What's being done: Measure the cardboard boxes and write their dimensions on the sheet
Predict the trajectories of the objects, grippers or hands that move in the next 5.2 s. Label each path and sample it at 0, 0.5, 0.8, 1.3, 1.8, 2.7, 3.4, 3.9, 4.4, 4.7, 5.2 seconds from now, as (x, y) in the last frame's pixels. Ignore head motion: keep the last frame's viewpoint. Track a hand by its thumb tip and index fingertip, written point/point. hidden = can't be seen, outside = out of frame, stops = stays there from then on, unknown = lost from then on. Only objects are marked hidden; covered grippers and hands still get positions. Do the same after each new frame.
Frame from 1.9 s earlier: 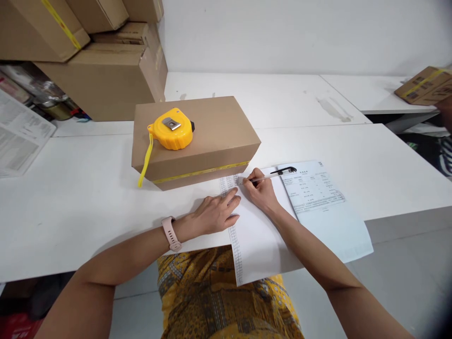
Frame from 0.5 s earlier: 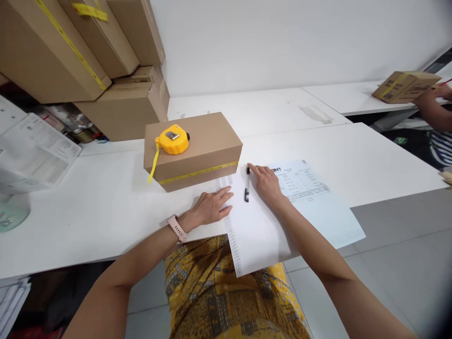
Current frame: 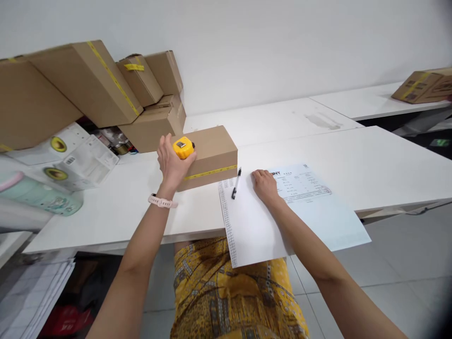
yellow tape measure: (184, 148) (190, 137) (195, 138) (142, 151) (150, 153) (149, 153) (148, 155) (158, 178) (202, 177) (211, 173) (213, 179)
left hand: (195, 154)/(175, 135) (181, 123)/(194, 134) (189, 122)/(199, 133) (136, 142)/(143, 147) (145, 142)/(151, 148) (144, 143)/(153, 150) (144, 145)/(153, 149) (153, 184)/(170, 171) (189, 163)/(200, 168) (201, 153)/(209, 161) (204, 160)/(211, 165)
right hand: (259, 179)/(253, 177) (236, 131)/(230, 147) (200, 116)/(209, 143) (226, 125)/(229, 136) (221, 134)/(229, 137) (222, 134)/(228, 139) (222, 134)/(229, 140) (211, 114)/(224, 123) (203, 114)/(201, 124) (198, 122)/(199, 130) (197, 126)/(201, 134)

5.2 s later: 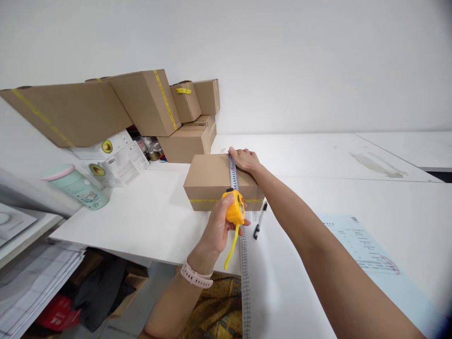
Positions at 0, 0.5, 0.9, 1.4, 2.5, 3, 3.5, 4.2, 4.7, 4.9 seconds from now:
yellow tape measure: (235, 207) (235, 214) (236, 215) (187, 216) (174, 176) (217, 226) (204, 215) (205, 217) (208, 221) (211, 224)
left hand: (235, 195)/(240, 198) (237, 201)/(241, 205) (236, 201)/(242, 205) (189, 214)/(186, 199) (170, 167)/(178, 166) (222, 225)/(222, 209) (208, 211)/(208, 200) (207, 210)/(212, 205) (208, 204)/(216, 206) (210, 210)/(220, 213)
right hand: (230, 149)/(231, 156) (230, 148)/(233, 159) (231, 150)/(232, 158) (279, 136)/(268, 141) (241, 164)/(245, 153) unknown

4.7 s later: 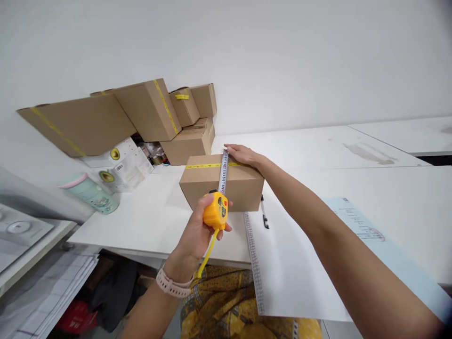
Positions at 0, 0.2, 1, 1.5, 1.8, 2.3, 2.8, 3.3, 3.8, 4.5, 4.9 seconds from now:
yellow tape measure: (217, 210) (219, 215) (226, 219) (230, 233) (227, 227) (198, 167) (224, 156) (245, 150) (241, 151) stops
pen with black cap: (263, 212) (263, 212) (263, 212) (263, 212) (263, 212) (270, 203) (288, 193) (315, 185) (317, 207) (260, 201) (267, 197)
left hand: (216, 194)/(222, 197) (219, 199)/(227, 202) (227, 204)/(234, 208) (240, 242)/(216, 203) (235, 237)/(226, 210) (211, 173)/(195, 153) (234, 160)/(223, 143) (252, 152)/(247, 140) (252, 217)/(254, 208) (247, 221)/(249, 206) (245, 219)/(247, 211)
right hand: (226, 147)/(224, 149) (225, 150)/(227, 161) (227, 150)/(224, 150) (241, 204)/(233, 204) (272, 200)/(269, 200) (275, 214)/(269, 203) (290, 208)/(286, 197) (308, 202)/(302, 194) (300, 217)/(288, 209) (264, 196)/(257, 200) (254, 201)/(258, 204)

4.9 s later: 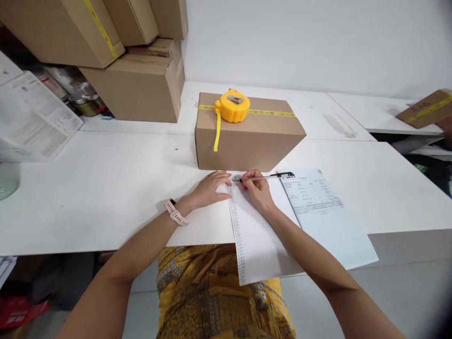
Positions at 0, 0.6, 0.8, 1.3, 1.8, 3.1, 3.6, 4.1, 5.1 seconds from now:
pen with black cap: (267, 176) (263, 185) (267, 179) stops
left hand: (228, 196)/(231, 188) (220, 187)/(232, 189) (217, 187)/(231, 190) stops

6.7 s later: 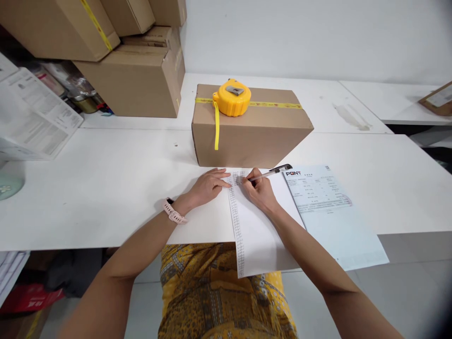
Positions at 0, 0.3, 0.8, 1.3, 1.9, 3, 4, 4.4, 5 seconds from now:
yellow tape measure: (233, 98) (233, 98) (233, 98) (233, 98) (233, 98) (251, 230) (252, 260) (249, 255) (247, 243)
cardboard box with yellow tape: (249, 126) (249, 126) (249, 126) (249, 126) (249, 126) (249, 126) (242, 157) (237, 163) (237, 163)
pen with black cap: (268, 173) (267, 173) (267, 173) (282, 175) (296, 200) stops
left hand: (216, 185)/(232, 187) (216, 185)/(232, 187) (217, 185)/(232, 187) (217, 184)/(231, 187) (219, 154)/(224, 149) (270, 252)/(268, 233) (263, 269)/(260, 243) (260, 265)/(256, 238) (261, 258)/(253, 230)
right hand: (243, 179)/(249, 183) (242, 179)/(249, 183) (243, 180)/(249, 183) (256, 174)/(258, 178) (288, 184)/(276, 172) (293, 242)/(273, 226) (259, 204)/(256, 184) (268, 199)/(267, 197) (287, 196)/(286, 178)

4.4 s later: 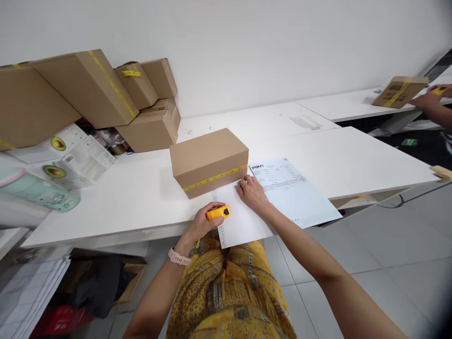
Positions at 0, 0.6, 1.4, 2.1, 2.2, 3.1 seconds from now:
yellow tape measure: (218, 214) (218, 211) (210, 196) (156, 160) (155, 160) (153, 159)
left hand: (224, 218)/(225, 207) (225, 214)/(224, 204) (209, 198)/(209, 184) (156, 152)/(162, 153) (155, 151)/(161, 152) (151, 151)/(159, 153)
right hand: (238, 186)/(240, 187) (250, 181)/(248, 169) (221, 183)/(226, 199) (235, 135)/(243, 142) (235, 137)/(243, 144) (229, 139)/(236, 148)

